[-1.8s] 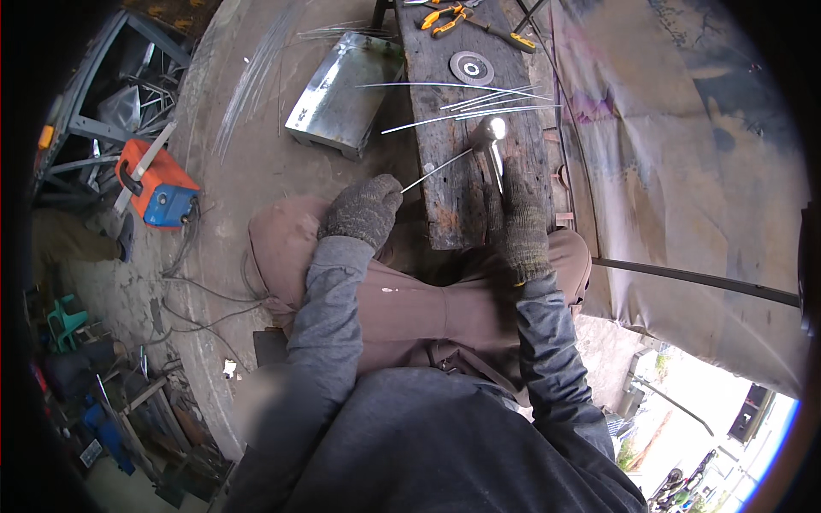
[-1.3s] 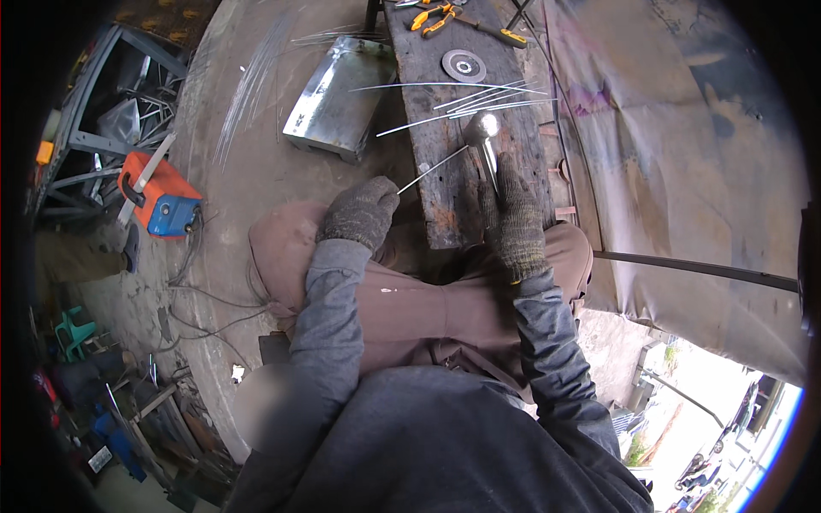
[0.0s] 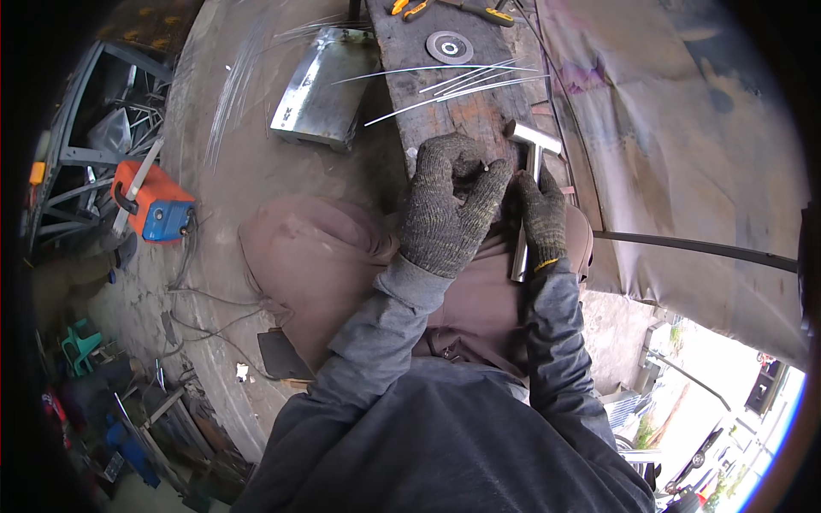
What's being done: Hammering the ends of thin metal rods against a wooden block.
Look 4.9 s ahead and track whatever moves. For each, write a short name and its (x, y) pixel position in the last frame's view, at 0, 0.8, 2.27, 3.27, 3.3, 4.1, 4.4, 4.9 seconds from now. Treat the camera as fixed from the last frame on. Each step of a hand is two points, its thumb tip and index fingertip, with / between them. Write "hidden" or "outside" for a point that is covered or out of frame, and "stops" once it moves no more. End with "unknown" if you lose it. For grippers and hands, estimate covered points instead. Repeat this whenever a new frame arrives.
steel T-shaped hammer: (534, 164) (533, 163) (533, 162) (530, 162) (532, 163) (532, 143) (493, 119) (486, 120)
thin metal rod: (485, 165) hidden hidden hidden hidden (409, 138) stops
left hand: (500, 173)/(477, 158) (500, 189)/(486, 172) (480, 188)/(483, 173) (460, 167)/(458, 153) (446, 163)/(441, 149) (339, 155)/(335, 151) stops
right hand: (524, 176)/(527, 166) (524, 173)/(523, 167) (522, 174)/(517, 173) (518, 177)/(519, 172) (520, 176)/(521, 170) (518, 167)/(535, 145) (493, 163)/(512, 128) (488, 164)/(504, 130)

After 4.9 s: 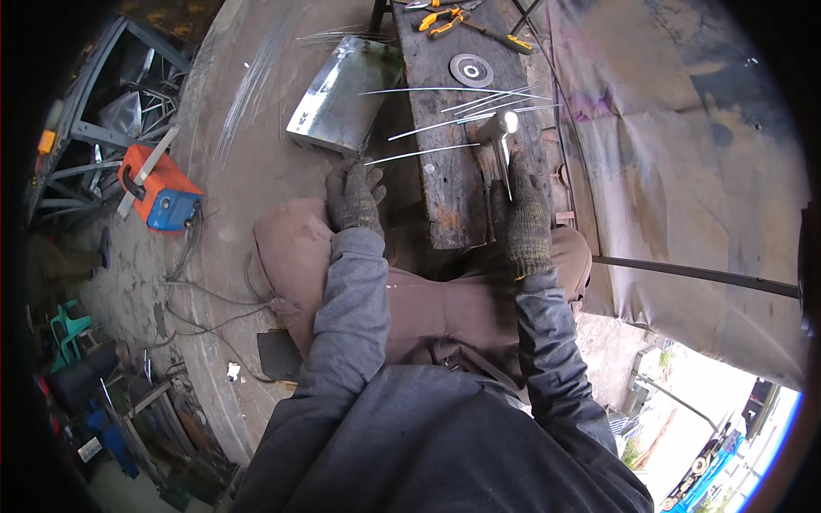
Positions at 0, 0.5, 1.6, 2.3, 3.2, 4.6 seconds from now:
steel T-shaped hammer: (500, 144) (540, 179) (542, 188) stops
thin metal rod: (422, 153) (454, 149) (509, 178) (482, 133) (470, 176) (515, 192)
left hand: (359, 165)/(354, 161) (413, 166)/(400, 152) (509, 189)/(503, 172) (483, 152)/(474, 131) (483, 184)/(478, 167) (512, 201)/(510, 178)
right hand: (499, 185)/(516, 154) (529, 198)/(544, 183) stops

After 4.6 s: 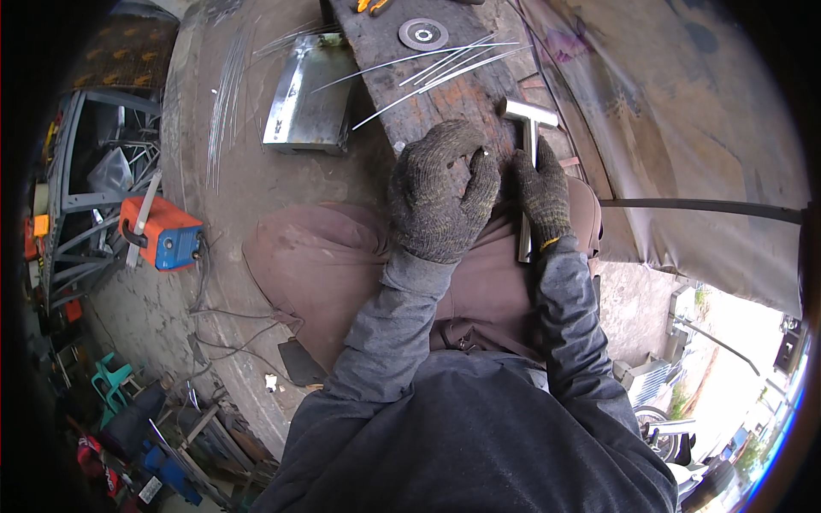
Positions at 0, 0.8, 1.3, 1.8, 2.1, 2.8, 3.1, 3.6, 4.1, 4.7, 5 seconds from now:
left hand: (485, 162)/(474, 138) (487, 163)/(481, 145) (479, 165)/(480, 139) (464, 200)/(472, 165) (465, 186)/(462, 142) (471, 171)/(467, 144) (461, 151)/(453, 128) (479, 157)/(468, 136) (485, 166)/(484, 149) (480, 155)/(454, 129) (484, 153)/(465, 124)

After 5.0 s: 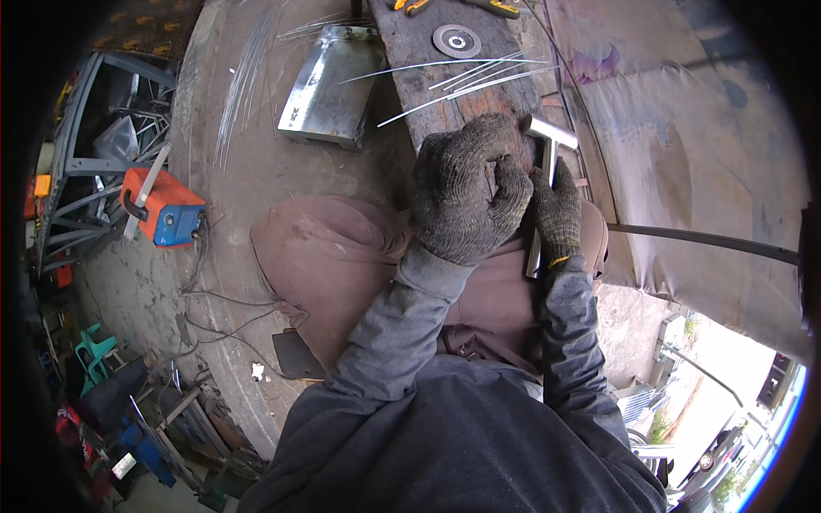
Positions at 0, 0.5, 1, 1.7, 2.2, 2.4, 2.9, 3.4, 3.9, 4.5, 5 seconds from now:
thin metal rod: hidden hidden (498, 155) (493, 125) (489, 102) (511, 107) (561, 116) (571, 138) stops
left hand: (512, 168)/(501, 138) (513, 165)/(498, 135) (509, 164)/(505, 128) (491, 161)/(496, 140) (397, 144)/(389, 134) (421, 152)/(422, 135) (447, 138)/(445, 121) (461, 114)/(453, 98) (459, 108)/(447, 102) (456, 116)/(444, 106) (452, 121)/(452, 119)

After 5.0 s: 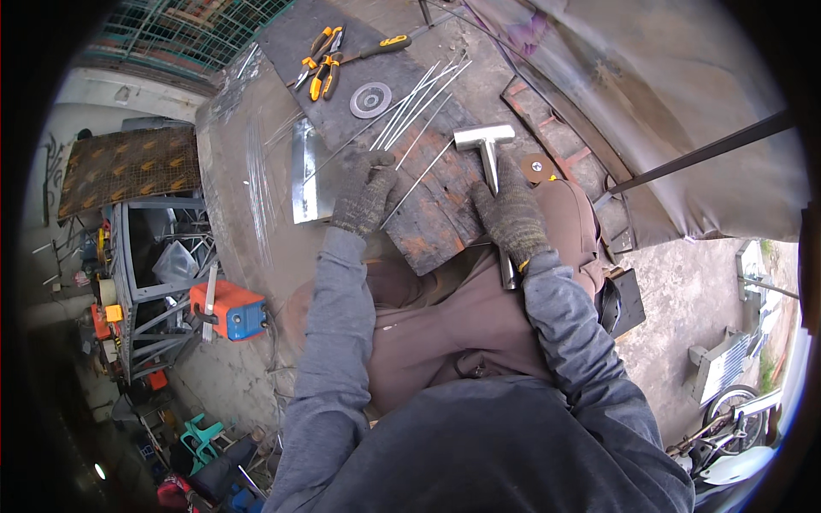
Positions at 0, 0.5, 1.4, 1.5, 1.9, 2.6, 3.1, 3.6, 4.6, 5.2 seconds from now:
steel T-shaped hammer: (489, 160) (492, 159) (493, 153) (495, 153) (493, 158) (494, 159) (498, 157) (472, 129) (418, 153) (411, 182)
thin metal rod: (423, 130) (436, 137) (466, 154) (464, 152) hidden hidden (402, 175) (412, 170) (423, 164) (417, 177)
left hand: (392, 175)/(395, 171) (406, 209)/(401, 189) (471, 180)/(414, 143) (466, 179)/(412, 143) (449, 179)/(405, 149) (418, 183)/(392, 159) (357, 229)/(350, 216) (367, 229)/(365, 217) (377, 221)/(375, 212) (381, 215)/(379, 208)
right hand: (474, 185)/(501, 153) (480, 183)/(504, 150) (480, 185)/(504, 154) (480, 186)/(505, 155) (481, 185)/(505, 154) (481, 186)/(507, 153) (485, 173)/(494, 167) (476, 159)/(482, 138) (446, 182)/(439, 145) (438, 217)/(430, 179)

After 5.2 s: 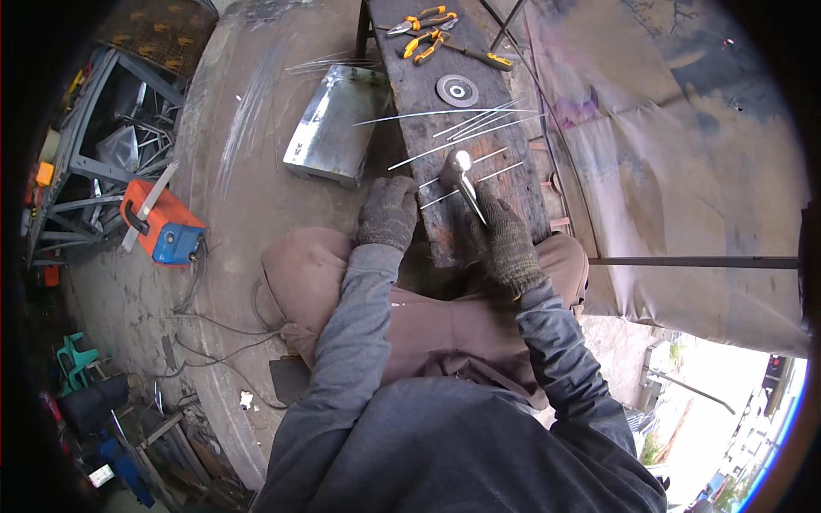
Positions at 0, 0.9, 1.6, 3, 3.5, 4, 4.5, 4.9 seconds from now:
steel T-shaped hammer: (463, 181) (541, 230) (543, 234) (540, 232) (537, 234) (535, 234) (540, 240) (537, 241)
thin metal rod: (443, 177) hidden (534, 239) (501, 225) (460, 226) (456, 227) (458, 224) (463, 229)
left hand: (409, 195)/(411, 187) (490, 233)/(491, 218) (544, 251)/(535, 226) (488, 267)/(475, 241) (426, 265)/(418, 248) (415, 273)/(410, 266) (419, 287)/(424, 279) (430, 287)/(430, 281)
right hand: (473, 222)/(481, 187) (533, 250)/(540, 233) (537, 247)/(539, 234) (537, 244)/(536, 236) (526, 246)/(535, 232) (522, 244)/(542, 228) (552, 246)/(526, 250) (530, 267)/(522, 269)

